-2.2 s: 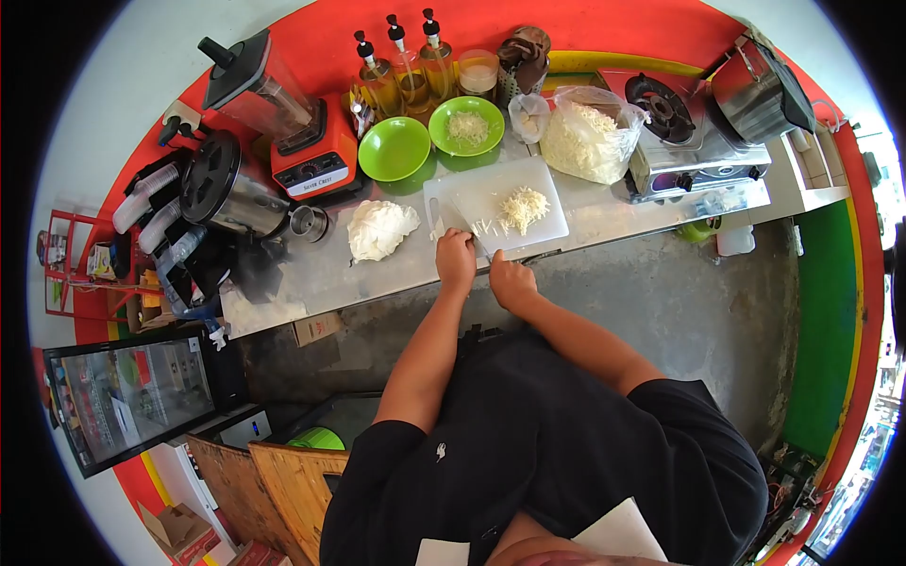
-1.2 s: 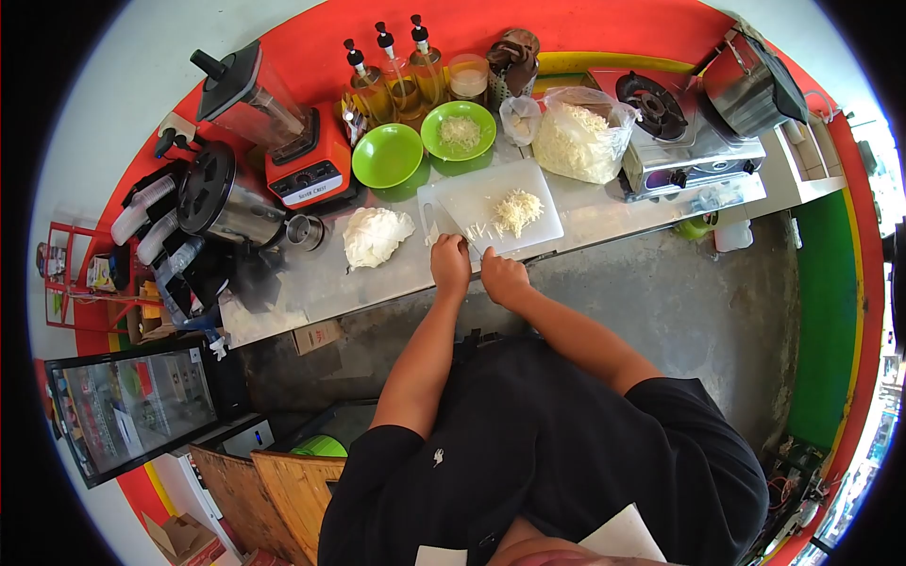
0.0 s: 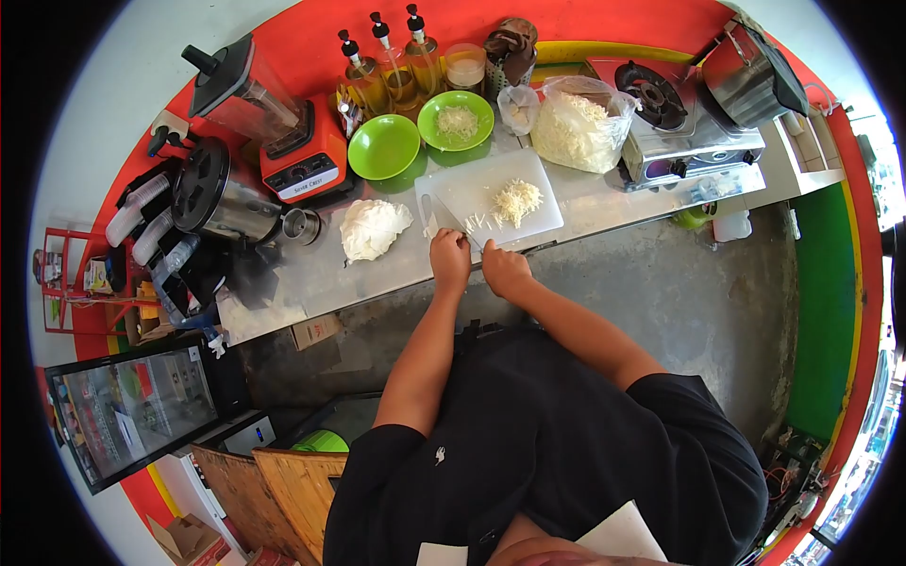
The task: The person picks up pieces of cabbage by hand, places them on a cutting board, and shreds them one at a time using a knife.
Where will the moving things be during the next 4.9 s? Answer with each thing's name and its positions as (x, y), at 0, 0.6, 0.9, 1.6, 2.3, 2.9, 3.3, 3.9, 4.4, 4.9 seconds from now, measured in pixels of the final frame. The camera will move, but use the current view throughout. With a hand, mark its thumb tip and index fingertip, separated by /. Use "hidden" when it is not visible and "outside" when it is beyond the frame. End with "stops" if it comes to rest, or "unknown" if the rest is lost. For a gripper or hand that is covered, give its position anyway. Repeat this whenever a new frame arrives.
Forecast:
kitchen knife: (463, 226) (463, 229) (463, 227) (491, 221) (502, 222) (494, 224) (478, 224) (473, 220) stops
small piece of cabbage: (430, 228) (430, 228) (430, 228) (433, 222) (438, 235) (458, 234) (463, 226) hidden hidden hidden
left hand: (462, 240)/(462, 237) (461, 239)/(461, 237) (461, 240)/(459, 237) (446, 244)/(437, 226) (434, 237)/(430, 229) (448, 238)/(446, 229) (464, 231)/(466, 224) stops
right hand: (493, 266)/(495, 255) (496, 270)/(496, 259) (493, 267)/(495, 257) (511, 259)/(521, 252) (520, 258)/(530, 251) (508, 265)/(520, 260) (491, 261)/(504, 257) (485, 257)/(495, 255) (490, 262)/(495, 256) (490, 267)/(496, 260)

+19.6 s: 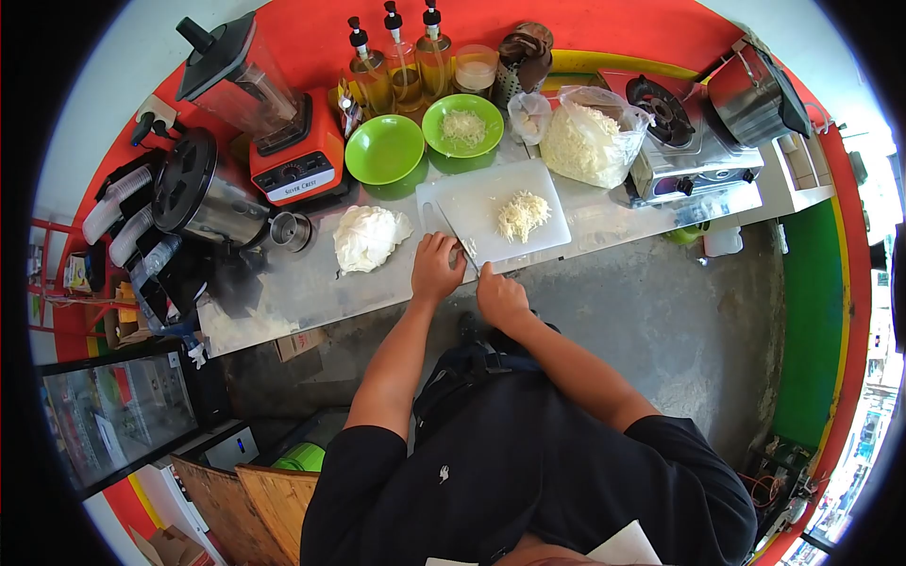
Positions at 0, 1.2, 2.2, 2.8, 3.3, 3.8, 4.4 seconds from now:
kitchen knife: (463, 245) (498, 224) (471, 247) (466, 249) stops
right hand: (488, 288)/(492, 279) (516, 270)/(522, 263) (493, 285)/(504, 276) (495, 291)/(498, 278) stops

